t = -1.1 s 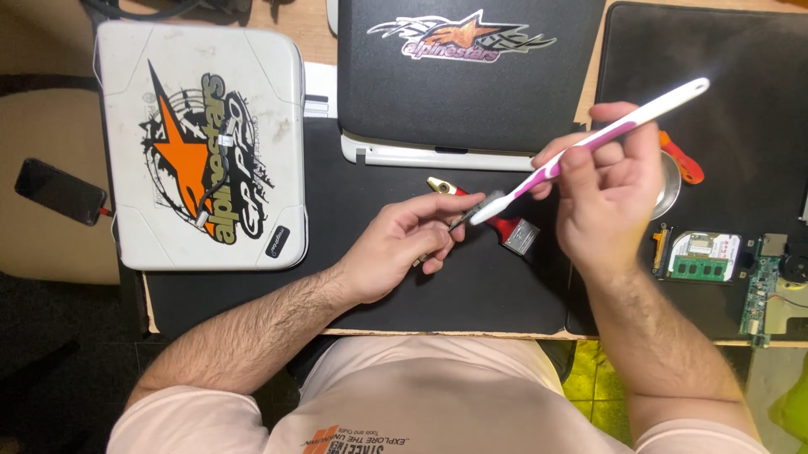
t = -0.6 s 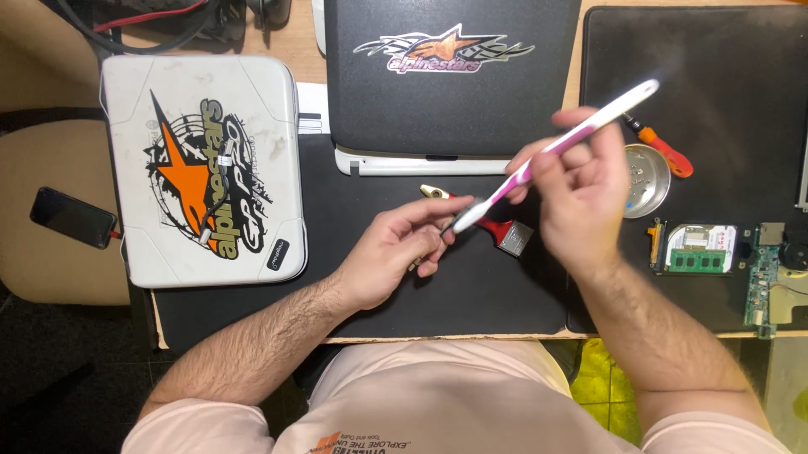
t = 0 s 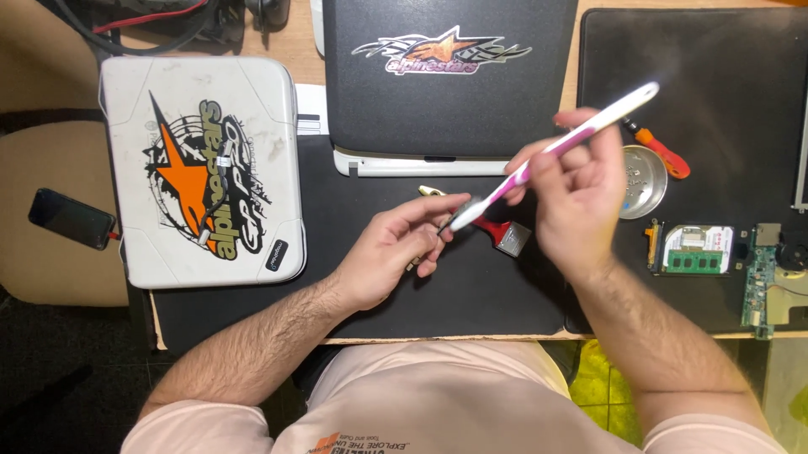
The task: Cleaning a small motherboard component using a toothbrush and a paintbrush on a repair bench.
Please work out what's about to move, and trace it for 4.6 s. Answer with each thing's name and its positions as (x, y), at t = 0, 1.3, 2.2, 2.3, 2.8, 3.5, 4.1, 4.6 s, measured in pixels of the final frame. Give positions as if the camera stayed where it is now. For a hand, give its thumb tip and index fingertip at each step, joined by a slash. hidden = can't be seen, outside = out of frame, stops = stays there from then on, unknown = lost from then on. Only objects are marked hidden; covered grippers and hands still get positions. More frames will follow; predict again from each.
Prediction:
small green circuit board: (436, 240) (433, 274) (410, 238) (410, 238) (415, 231) (421, 257) (423, 256) (433, 247)
white and pink toothbrush: (555, 150) (533, 161) (471, 266) stops
red-handled paintbrush: (485, 223) (485, 223) (465, 218) (467, 218) (575, 201) (544, 269) (542, 263) (556, 227)
left hand: (436, 233)/(466, 200) (450, 245)/(461, 226) (420, 202)/(416, 199) (415, 203)/(409, 202) (415, 204)/(432, 184) (437, 225)/(457, 206) (439, 225)/(457, 209) (436, 225)/(460, 202)
right hand: (538, 150)/(559, 127) (523, 172)/(528, 128) (472, 231)/(473, 211) (472, 227)/(473, 209) (543, 198)/(534, 185) (501, 265)/(506, 245) (489, 259)/(494, 245) (511, 213)/(522, 204)

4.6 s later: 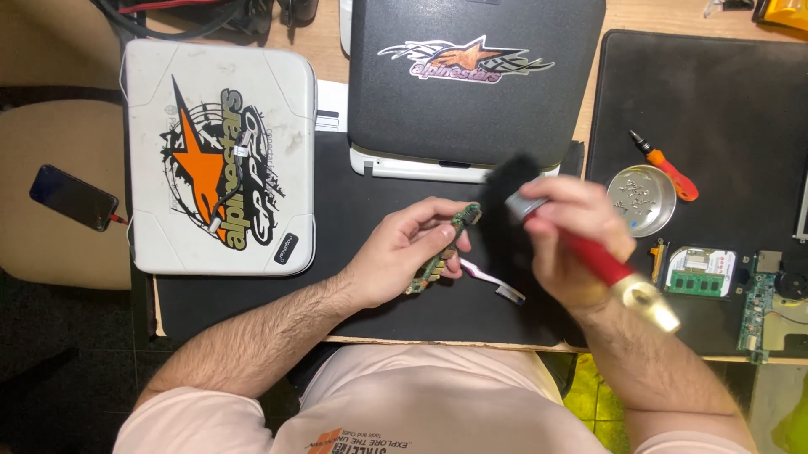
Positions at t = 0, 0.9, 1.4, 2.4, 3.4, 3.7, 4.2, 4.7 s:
small green circuit board: (443, 252) (435, 272) (435, 278) (426, 248) (473, 207) (484, 196) (313, 150) (181, 119)
red-handled paintbrush: (574, 240) (592, 240) (577, 190) (476, 210) (460, 212) stops
left hand: (448, 231)/(473, 210) (455, 232)/(462, 242) (456, 239)/(462, 249) (430, 209)/(446, 214) (468, 252)/(441, 190) (464, 257)/(455, 228) (324, 219)/(295, 200) (196, 178)/(170, 151)
right hand: (528, 224)/(539, 215) (548, 236)/(562, 221) (544, 199)/(577, 161) (473, 226)/(467, 204) (474, 234)/(477, 214) (483, 222)/(485, 202) (478, 232)/(481, 209) (486, 208)/(491, 208)

